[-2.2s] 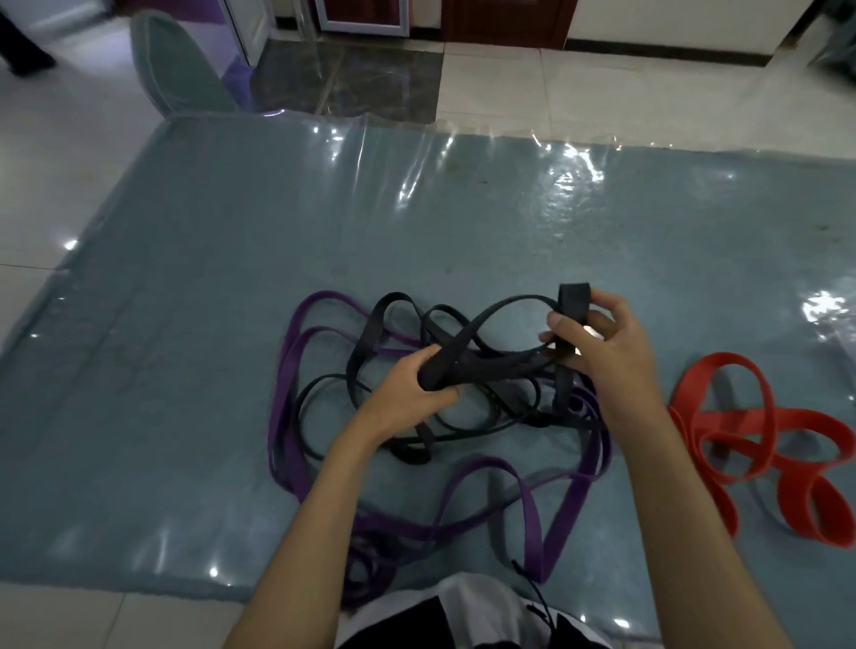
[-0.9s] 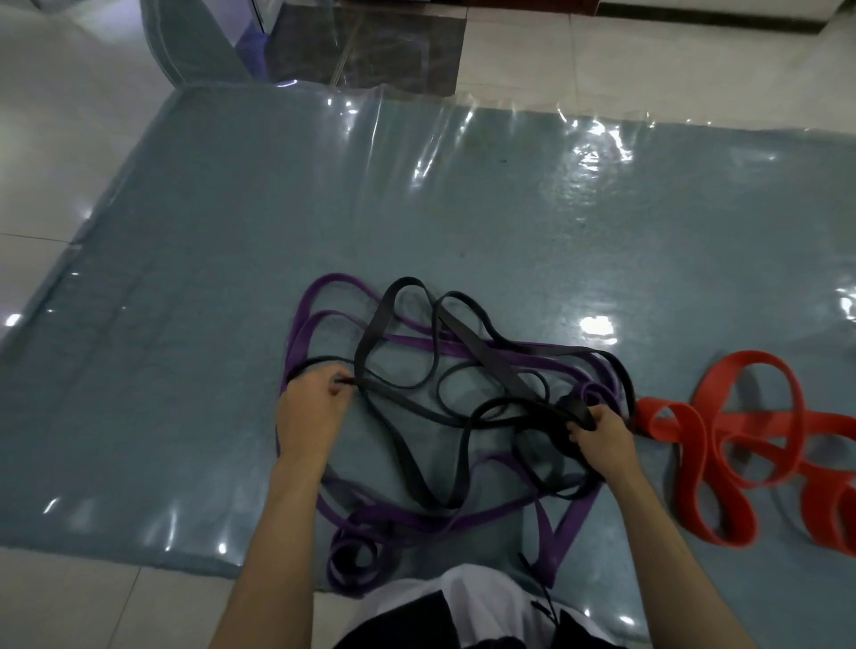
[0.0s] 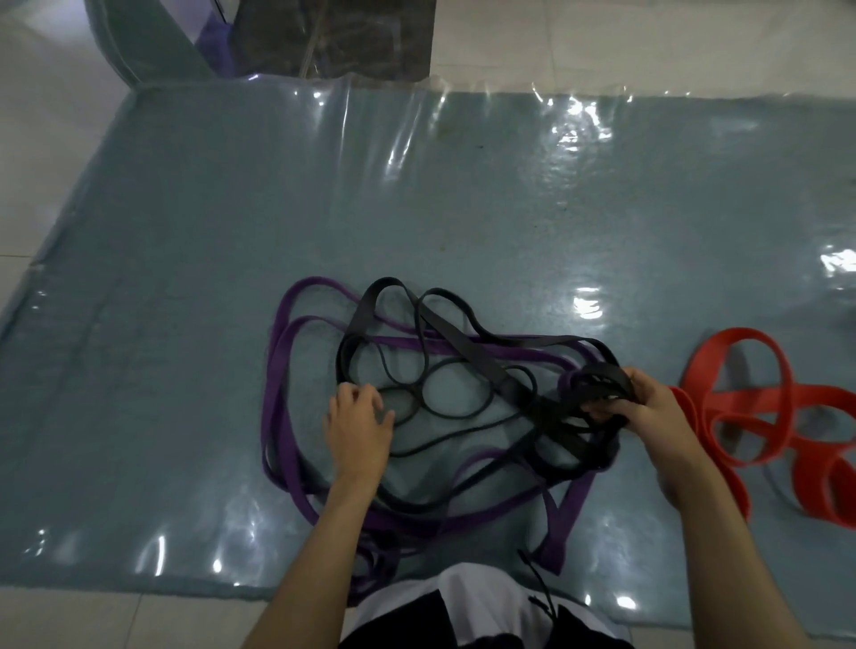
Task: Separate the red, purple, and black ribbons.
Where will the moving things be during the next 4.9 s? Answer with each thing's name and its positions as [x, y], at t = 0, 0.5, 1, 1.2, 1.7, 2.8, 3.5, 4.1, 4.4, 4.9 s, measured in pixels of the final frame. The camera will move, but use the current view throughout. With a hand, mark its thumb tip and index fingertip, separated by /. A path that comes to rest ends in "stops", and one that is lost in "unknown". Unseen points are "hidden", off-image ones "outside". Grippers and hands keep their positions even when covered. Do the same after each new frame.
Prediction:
black ribbon: [481, 395] [484, 399] [498, 401] [499, 388] [444, 354] [361, 382] [367, 383] [368, 365] [369, 360] [373, 369]
left hand: [391, 415]/[378, 411] [388, 435]/[378, 440] [338, 376]/[320, 405] [396, 382]/[351, 382] [367, 307]/[396, 299] [264, 350]/[260, 345] [260, 356]/[268, 348] [285, 323]/[289, 300] [279, 326]/[284, 309] [270, 328]/[271, 309]
right hand: [595, 406]/[597, 387] [608, 393]/[607, 383] [643, 324]/[640, 298] [582, 282]/[565, 265] [437, 216]/[429, 226] [464, 347]/[455, 360] [492, 373]/[475, 356] [422, 312]/[415, 308] [485, 354]/[483, 349] [532, 371]/[525, 377]

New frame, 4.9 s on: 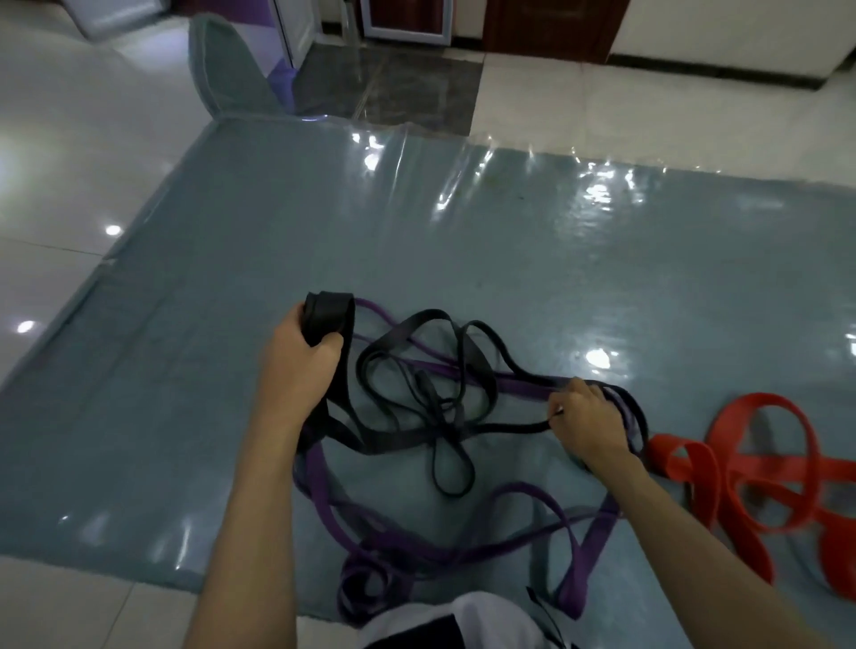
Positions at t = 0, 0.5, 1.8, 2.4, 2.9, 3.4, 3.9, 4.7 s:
black ribbon: [415, 388] [405, 403] [428, 383] [408, 383] [380, 382] [395, 351] [420, 363] [430, 381]
left hand: [334, 337]/[341, 319] [315, 348]/[316, 332] [374, 337]/[387, 313] [364, 352]/[369, 333] [291, 299]/[285, 288] [304, 256]/[304, 245] [415, 314]/[391, 292] [406, 351]/[403, 325]
right hand: [561, 410]/[553, 416] [585, 404]/[580, 394] [614, 404]/[616, 408] [487, 313]/[499, 296] [434, 421]/[435, 435] [521, 337]/[527, 344] [484, 314]/[485, 294] [474, 392]/[484, 391]

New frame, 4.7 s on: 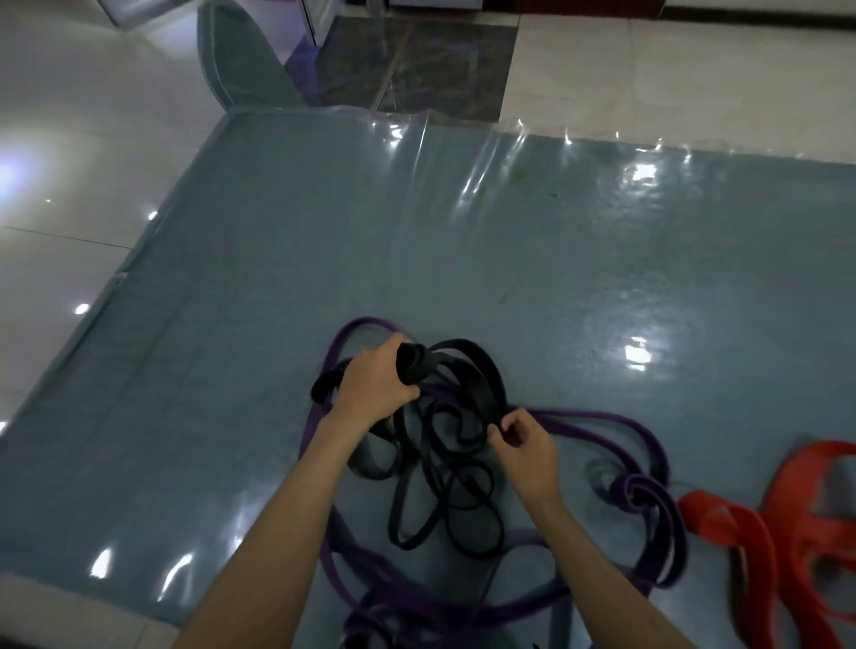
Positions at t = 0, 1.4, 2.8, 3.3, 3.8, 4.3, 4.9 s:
black ribbon: [441, 422] [598, 386] outside [751, 349] [748, 372] [740, 372] [740, 372]
purple ribbon: [481, 575] [481, 575] [481, 575] [481, 575] [481, 575] [481, 575] [444, 570]
left hand: [415, 389]/[412, 359] [630, 411]/[613, 367] outside [754, 374]/[722, 324] [731, 421]/[696, 358] [447, 500]/[443, 451] [341, 549]/[304, 497]
right hand: [492, 432]/[502, 433] [653, 400]/[646, 380] outside [756, 384]/[761, 368] [759, 445]/[769, 408] [622, 567]/[622, 533] [561, 597]/[558, 574]

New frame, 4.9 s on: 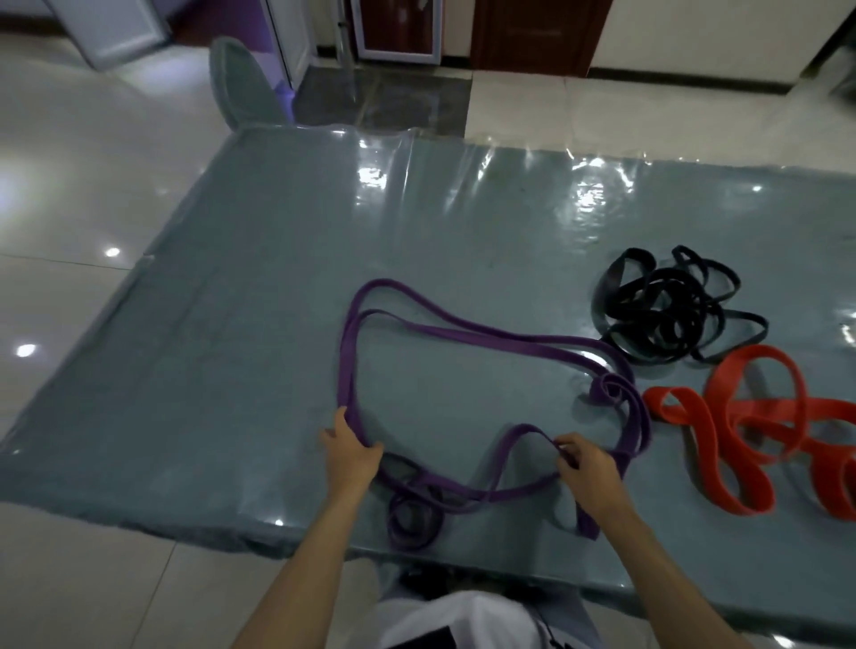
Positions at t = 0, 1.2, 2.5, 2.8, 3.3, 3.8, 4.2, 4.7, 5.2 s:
purple ribbon: [475, 428] [513, 370] [643, 369] [817, 393] outside outside outside outside outside
left hand: [380, 449]/[344, 412] [476, 338]/[494, 305] [632, 307]/[663, 306] outside outside outside outside outside outside
right hand: [563, 463]/[558, 449] [596, 378]/[618, 358] [736, 326]/[767, 331] outside outside outside outside outside outside

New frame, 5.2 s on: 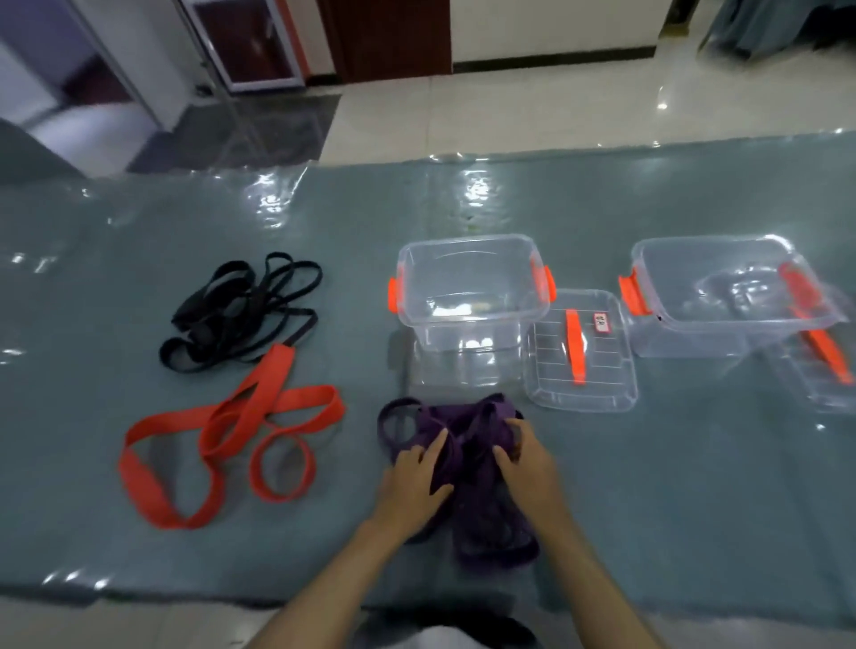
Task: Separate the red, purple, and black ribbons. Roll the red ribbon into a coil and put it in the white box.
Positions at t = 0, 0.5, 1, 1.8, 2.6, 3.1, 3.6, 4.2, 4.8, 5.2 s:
black ribbon: [241, 313] [241, 313] [241, 313] [241, 313] [238, 312] [208, 307] [157, 295] [152, 294] [411, 309] [761, 453]
left hand: [452, 483]/[439, 426] [443, 470]/[424, 436] [333, 502]/[323, 468] [193, 368]/[185, 337] [231, 339]/[229, 309] [207, 324]/[207, 288] [159, 301]/[148, 249] [168, 292]/[141, 199] [422, 290]/[489, 139] outside
right hand: [497, 449]/[504, 425] [531, 435]/[526, 416] [420, 435]/[413, 421] [237, 408]/[237, 397] [259, 347]/[256, 340] [242, 350]/[237, 339] [224, 353]/[215, 340] [209, 372]/[241, 334] [312, 406]/[461, 318] [646, 464]/[728, 421]

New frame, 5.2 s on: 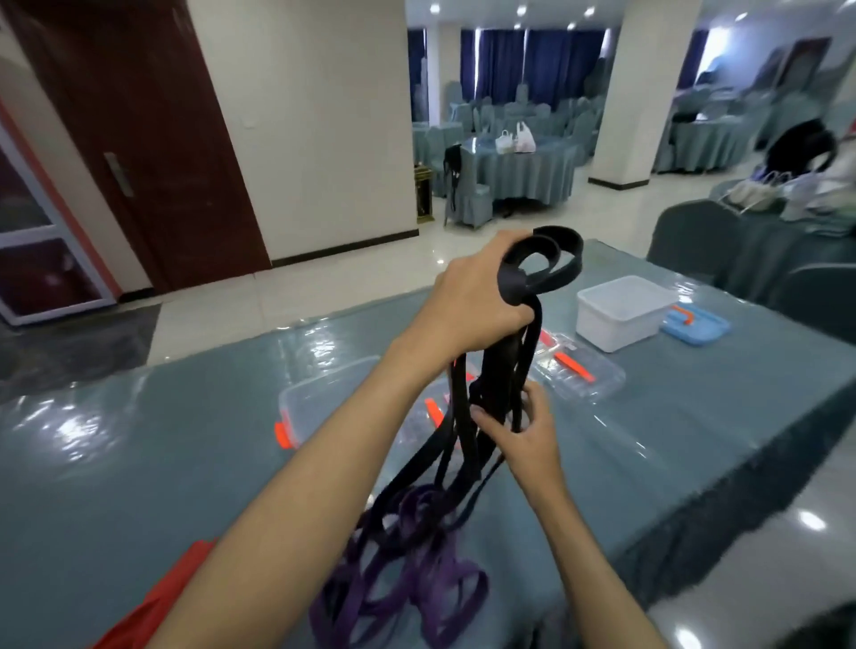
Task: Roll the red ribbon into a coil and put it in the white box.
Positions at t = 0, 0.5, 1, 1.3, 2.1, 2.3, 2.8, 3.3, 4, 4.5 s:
black ribbon: [498, 375] [606, 340] [598, 315] [582, 377] [576, 450] [571, 452] [580, 458] [568, 458] [568, 458] hidden
left hand: [522, 307]/[531, 233] [634, 260]/[643, 196] [591, 276]/[584, 232] [572, 345]/[551, 313] [577, 438]/[533, 420] [574, 445]/[526, 431] [579, 453]/[543, 435] [566, 448]/[522, 436] outside outside
right hand: [470, 411]/[494, 379] [582, 364]/[593, 350] [617, 345]/[622, 323] [597, 394]/[595, 368] [606, 445]/[581, 411] [608, 445]/[583, 416] [614, 444]/[597, 423] [580, 438]/[562, 424] [405, 598]/[384, 584] [291, 622]/[271, 610]

